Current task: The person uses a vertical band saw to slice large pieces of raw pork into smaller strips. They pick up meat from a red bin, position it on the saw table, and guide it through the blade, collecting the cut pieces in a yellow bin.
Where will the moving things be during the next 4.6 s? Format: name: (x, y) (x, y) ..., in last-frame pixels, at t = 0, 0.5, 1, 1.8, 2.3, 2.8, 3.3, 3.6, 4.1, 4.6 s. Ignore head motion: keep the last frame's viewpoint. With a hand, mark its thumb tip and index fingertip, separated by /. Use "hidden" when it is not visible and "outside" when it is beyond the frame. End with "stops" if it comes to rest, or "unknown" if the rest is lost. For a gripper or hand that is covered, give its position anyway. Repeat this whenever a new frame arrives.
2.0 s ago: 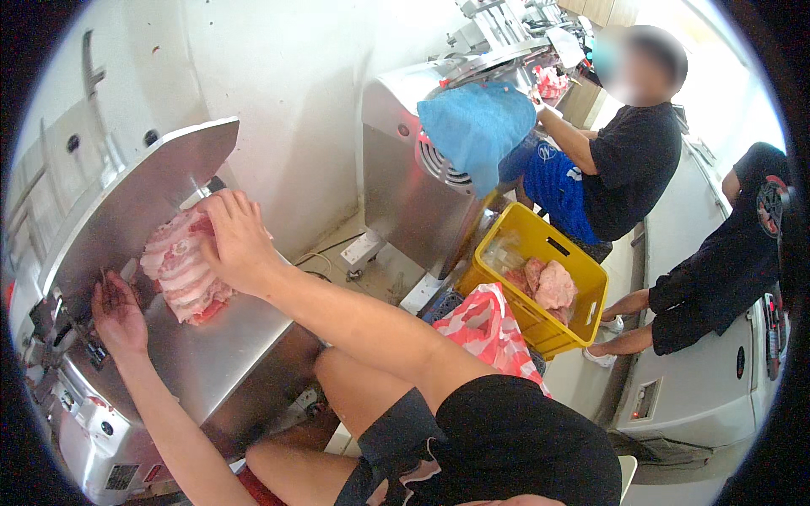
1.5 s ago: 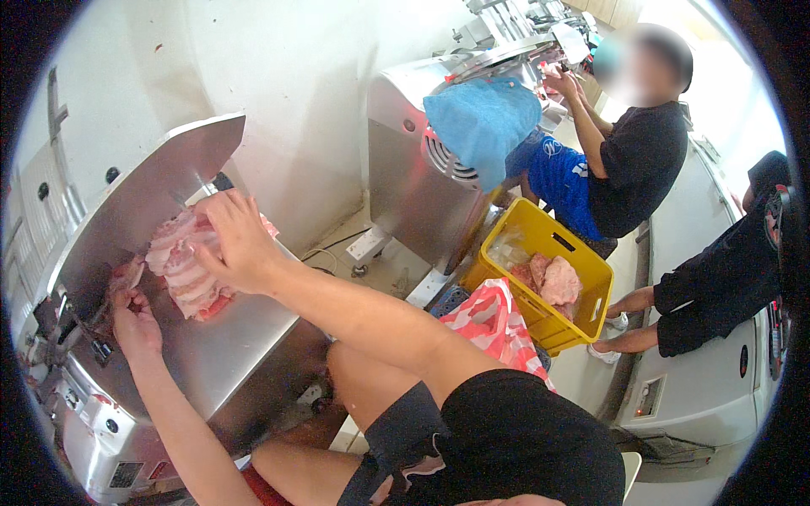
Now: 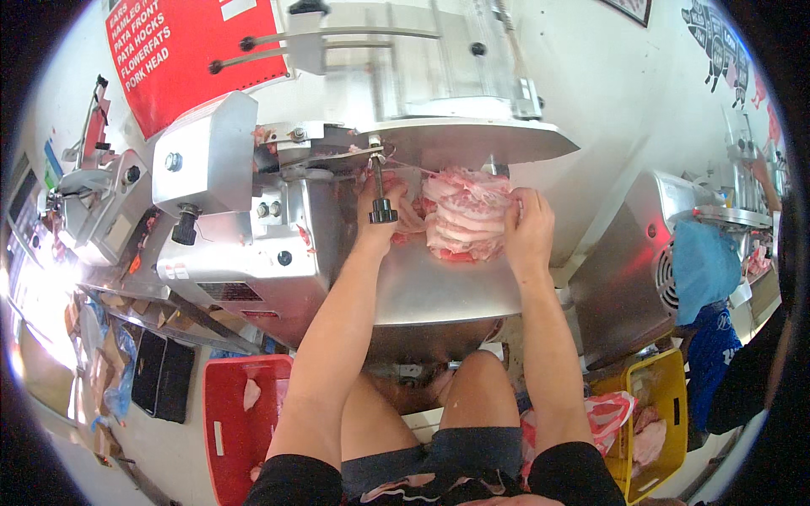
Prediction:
thin pork slice: (402, 202) (407, 194) (487, 202) hidden hidden hidden hidden hidden hidden hidden
folded pork slice: hidden hidden hidden (624, 225) (472, 193) (461, 195) hidden hidden hidden hidden
left hand: (401, 184)/(395, 179) (378, 167)/(381, 162) (454, 189)/(454, 173) (368, 168)/(376, 160) (446, 175)/(447, 169) (410, 168)/(407, 163) (374, 154)/(392, 162) (362, 155)/(375, 169) (349, 160)/(362, 161) (377, 161)/(384, 165)
right hand: (518, 205)/(518, 195) (528, 205)/(529, 194) (550, 195)/(551, 190) (645, 216)/(650, 207) (503, 180)/(504, 167) (488, 184)/(492, 166) (391, 234)/(395, 229) (444, 195)/(449, 186) (473, 187)/(492, 171) (478, 182)/(496, 166)

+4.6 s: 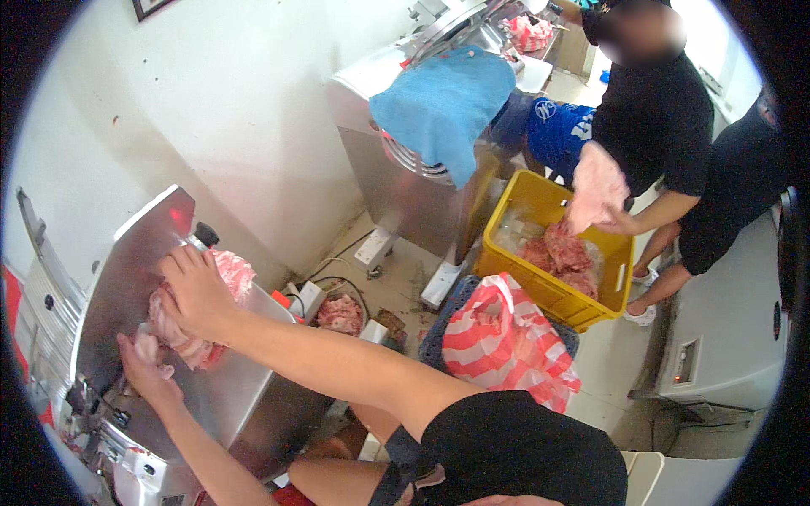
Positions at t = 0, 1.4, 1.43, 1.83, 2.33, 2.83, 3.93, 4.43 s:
thin pork slice: (151, 350) (149, 325) (151, 319) hidden hidden hidden hidden hidden
thin pork slice: hidden hidden hidden (152, 338) (154, 342) (169, 317) hidden hidden
left hand: (124, 339)/(134, 332) (152, 306)/(148, 305) (150, 306)/(145, 303) (134, 334)/(135, 327) (135, 343)/(134, 338) (150, 318)/(145, 318) (137, 334)/(134, 331) (132, 332)/(129, 327)
right hand: (166, 293)/(164, 266) (161, 318)/(154, 296) (162, 313)/(154, 293) (176, 298)/(168, 279) (172, 304)/(164, 283) (174, 299)/(168, 289) (193, 268)/(184, 256) (195, 266)/(186, 256)

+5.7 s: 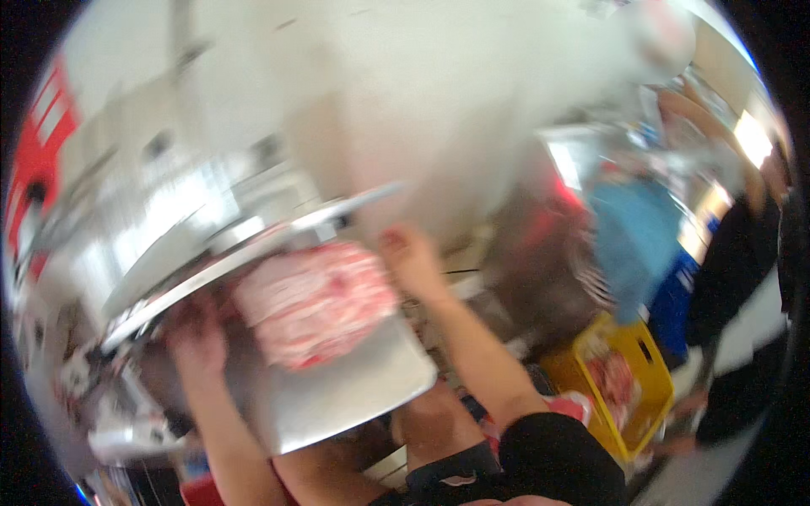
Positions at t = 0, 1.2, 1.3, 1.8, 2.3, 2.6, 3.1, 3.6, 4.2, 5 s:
slicer meat clamp with black knob: (274, 136) (274, 136) (274, 136) hidden hidden hidden hidden (344, 90) (285, 110) (233, 154)
left hand: (184, 299)/(189, 284) (349, 300)/(315, 255) (354, 303)/(318, 254) (381, 276)/(339, 233) (337, 300)/(293, 271) (350, 294)/(319, 258) (331, 240)/(333, 209) (389, 424)/(369, 415) (354, 195)/(339, 193) (330, 199)/(312, 209)
right hand: (386, 247)/(385, 242) (430, 86)/(427, 76) (316, 4)/outside (122, 82)/(167, 68) (78, 138)/(106, 105) (112, 107)/(124, 100) (133, 61)/(161, 68) (277, 65)/(287, 47) (254, 53)/(261, 55) (227, 87)/(225, 98)

